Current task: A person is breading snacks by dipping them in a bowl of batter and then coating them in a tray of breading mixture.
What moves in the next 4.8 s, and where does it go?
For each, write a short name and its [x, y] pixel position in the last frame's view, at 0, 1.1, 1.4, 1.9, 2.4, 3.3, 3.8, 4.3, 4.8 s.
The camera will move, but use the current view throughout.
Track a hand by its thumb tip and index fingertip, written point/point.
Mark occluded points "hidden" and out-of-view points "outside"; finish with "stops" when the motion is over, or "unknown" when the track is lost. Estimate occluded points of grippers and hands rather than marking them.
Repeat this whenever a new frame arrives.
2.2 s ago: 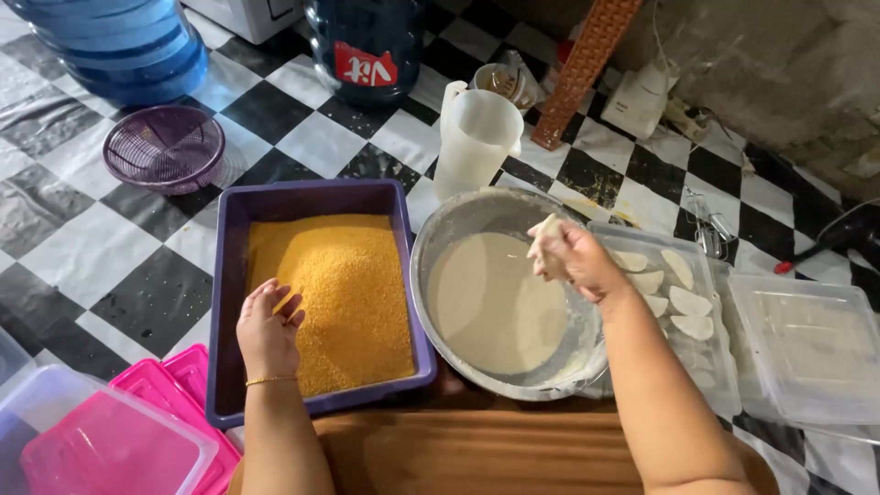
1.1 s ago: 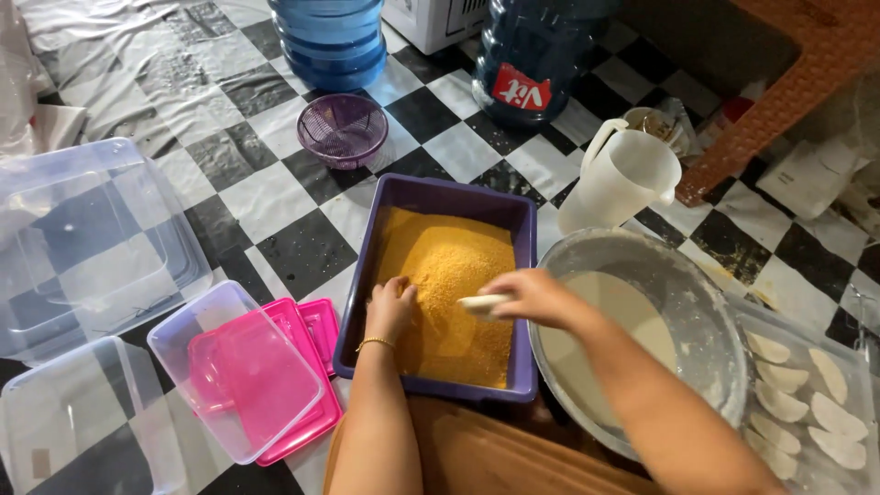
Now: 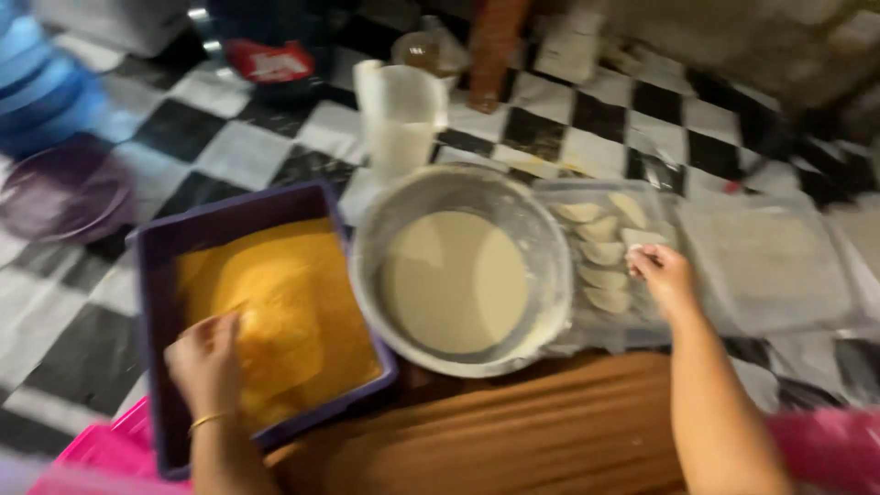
half-moon dumpling: [252, 334] [260, 322] [243, 319] [284, 332] [267, 323] [282, 328] [293, 330] [239, 283] [239, 283]
half-moon dumpling: [604, 278] [609, 285] [618, 285] [635, 253] [489, 259] [463, 285] [473, 272] [495, 278] [493, 262]
left hand: [230, 319]/[221, 327] [289, 324]/[257, 332] [266, 326]/[235, 331] [219, 314]/[232, 314] [290, 323]/[266, 320] [305, 328]/[284, 321] [282, 317]/[257, 309] [230, 310]/[209, 318] [271, 327]/[252, 313]
right hand: [635, 256]/[633, 253] [611, 295]/[616, 276] [614, 298]/[621, 276] [637, 251]/[636, 248] [485, 264]/[492, 245] [464, 295]/[460, 277] [466, 262]/[465, 257] [491, 287]/[496, 282] [489, 266]/[500, 252]

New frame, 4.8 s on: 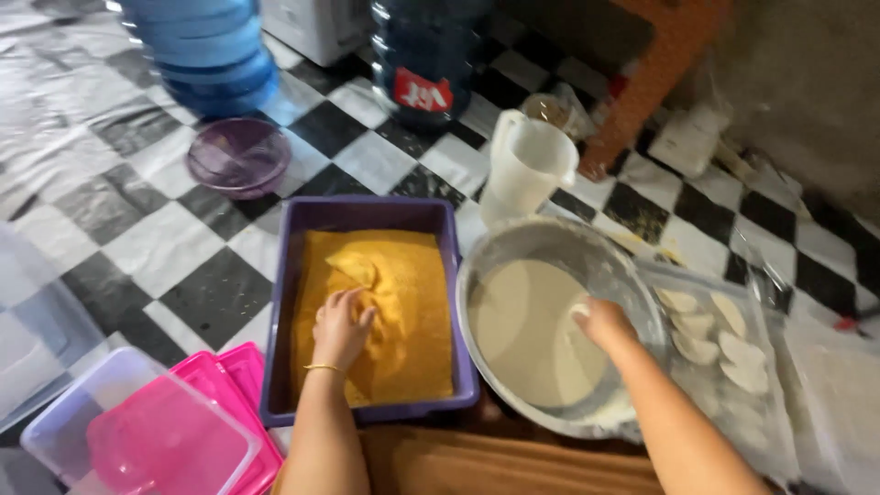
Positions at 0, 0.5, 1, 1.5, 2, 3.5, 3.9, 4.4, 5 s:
half-moon dumpling: [579, 315] [393, 330] [387, 315] [376, 313] [386, 309] [384, 317] [393, 303] [391, 289] [389, 282]
half-moon dumpling: [694, 349] [694, 349] [694, 349] [694, 349] [694, 349] [705, 349] [604, 314] [550, 323] [533, 319]
left hand: [374, 310]/[360, 293] [369, 304]/[352, 303] [397, 317]/[372, 318] [356, 288]/[331, 294] [403, 330]/[379, 329] [335, 285]/[355, 281] [411, 332]/[390, 313] [383, 278]/[353, 252] [371, 284]/[368, 296]
right hand: [575, 318]/[588, 308] [400, 337]/[393, 319] [493, 290]/[490, 279] [568, 338]/[570, 333] [575, 339]/[571, 332] [708, 359]/[706, 346] [600, 312]/[604, 312] [547, 317]/[553, 308] [537, 319]/[539, 307]

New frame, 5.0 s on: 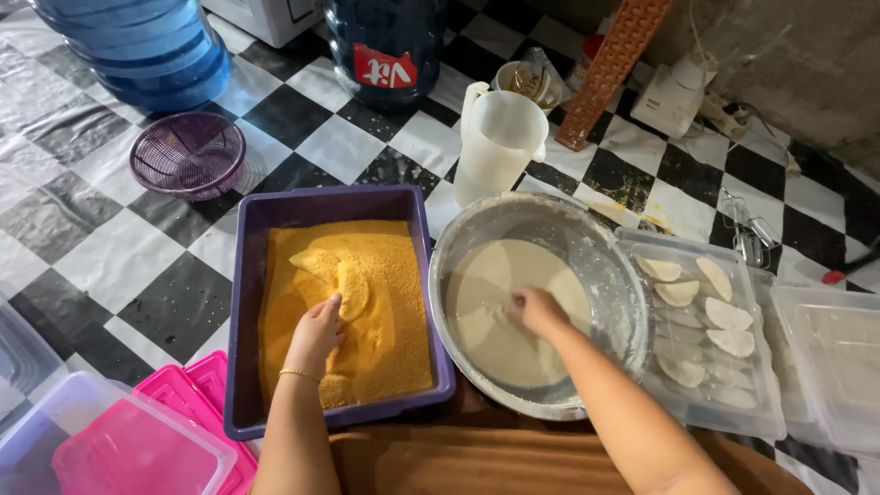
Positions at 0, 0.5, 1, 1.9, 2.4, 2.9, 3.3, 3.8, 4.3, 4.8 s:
half-moon dumpling: [353, 289] [362, 273] stops
half-moon dumpling: [509, 311] [498, 315] [512, 308] [524, 294] [572, 265] [559, 298] [542, 309] [559, 312] [553, 315] [581, 286]
left hand: [334, 293]/[335, 304] [321, 288]/[321, 288] [325, 290]/[327, 291] stops
right hand: [514, 310]/[516, 297] [495, 330]/[502, 307] [516, 279]/[505, 292] [520, 307]/[526, 292] [560, 263]/[562, 257] [560, 283]/[556, 283] [546, 298]/[542, 291] [578, 270]/[538, 295] [552, 277]/[548, 288] [586, 252]/[573, 256]

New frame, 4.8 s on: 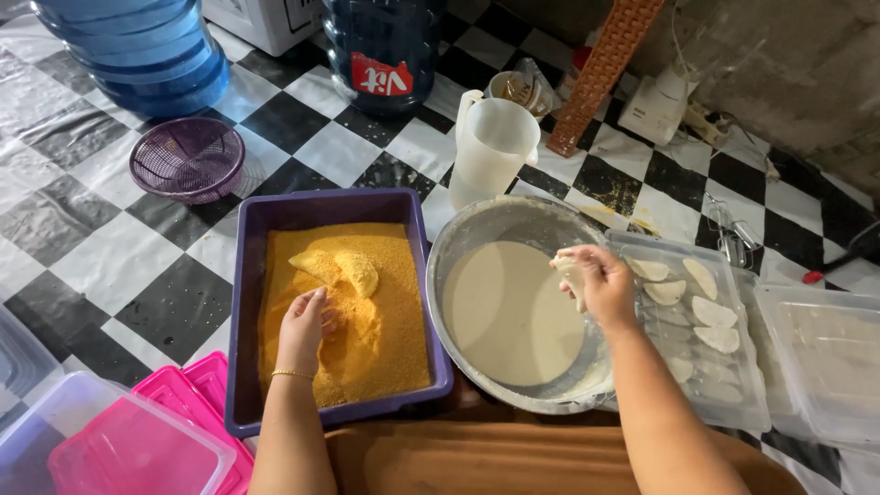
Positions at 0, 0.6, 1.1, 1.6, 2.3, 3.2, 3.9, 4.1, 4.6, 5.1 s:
half-moon dumpling: [572, 279] [559, 285] [472, 291] [356, 333] [381, 335] [357, 307] [381, 335] [381, 335] [386, 350] [326, 293]
half-moon dumpling: [664, 292] [664, 292] [664, 292] [664, 292] [664, 292] [660, 301] [574, 304] [540, 289] [520, 301] [507, 308]
left hand: [321, 287]/[321, 291] [313, 289]/[316, 291] [339, 309]/[312, 313] [317, 302]/[323, 315] [388, 346]/[366, 341] [325, 296]/[337, 293] [359, 295]/[334, 309] [338, 298]/[334, 319] [398, 343]/[378, 344] [312, 288]/[309, 293]
right hand: [577, 246]/[564, 250] [553, 294]/[559, 278] [480, 309]/[463, 280] [380, 295]/[374, 285] [693, 303]/[695, 300] [661, 314]/[670, 304] [575, 303]/[577, 290] [539, 299]/[544, 282] [527, 307]/[525, 304] [504, 299]/[510, 292]

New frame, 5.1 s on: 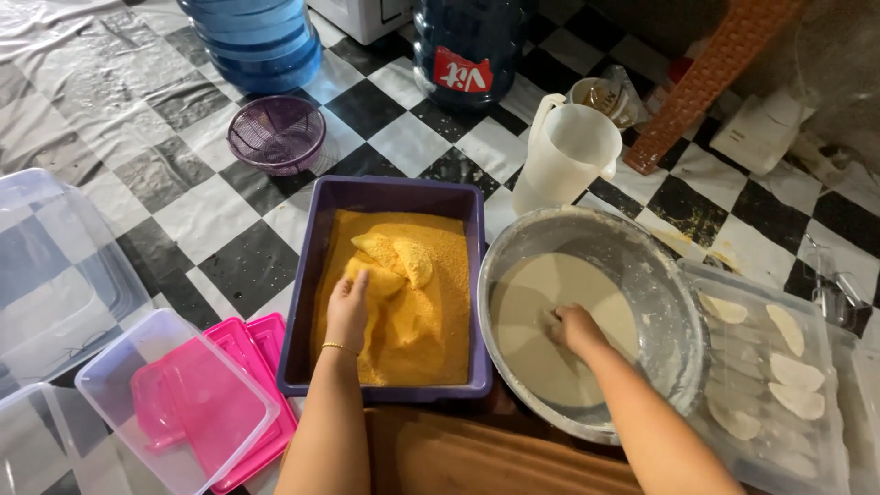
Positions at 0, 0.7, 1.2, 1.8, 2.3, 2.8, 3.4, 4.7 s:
half-moon dumpling: [550, 323] [573, 299] [575, 301] [576, 314] [575, 320] [571, 323] [596, 279] [391, 318]
left hand: [362, 272]/[359, 276] [343, 274]/[342, 268] [346, 270]/[346, 269] [350, 271]/[352, 269] [353, 271]/[354, 272] [355, 271]/[354, 273] [368, 296]/[362, 291] [408, 331]/[388, 339]
right hand: [549, 314]/[556, 308] [587, 306]/[581, 303] [569, 318]/[574, 304] [590, 296]/[576, 290] [596, 295]/[573, 290] [578, 318]/[572, 293] [589, 295]/[592, 277] [745, 385]/[751, 376]

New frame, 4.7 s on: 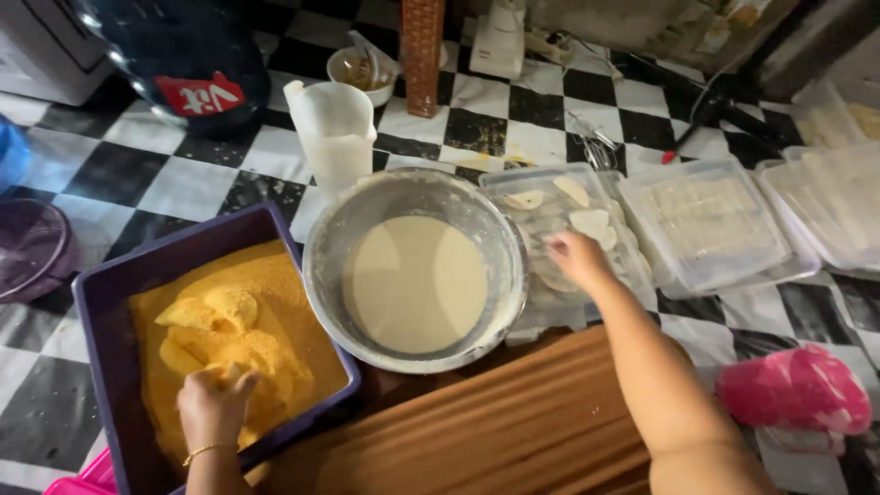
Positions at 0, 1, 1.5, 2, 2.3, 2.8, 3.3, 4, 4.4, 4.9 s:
half-moon dumpling: [228, 377] [247, 371] [162, 332] stops
half-moon dumpling: [555, 275] [438, 263] [407, 293] [399, 292] [388, 267] [393, 266] [391, 264] [397, 271] [405, 256] [397, 258]
left hand: [254, 378]/[234, 399] [279, 386]/[251, 363] [193, 342]/[138, 335] [194, 347]/[174, 345] [194, 346]/[179, 344] [195, 349]/[185, 346] stops
right hand: [550, 253]/[551, 244] [432, 269]/[438, 250] [407, 298]/[400, 286] [388, 269]/[379, 279] [380, 265]/[373, 266] [390, 267]/[385, 267] [389, 294]/[390, 263] [389, 251]/[382, 253] [401, 241]/[387, 237] [397, 248]/[387, 246]

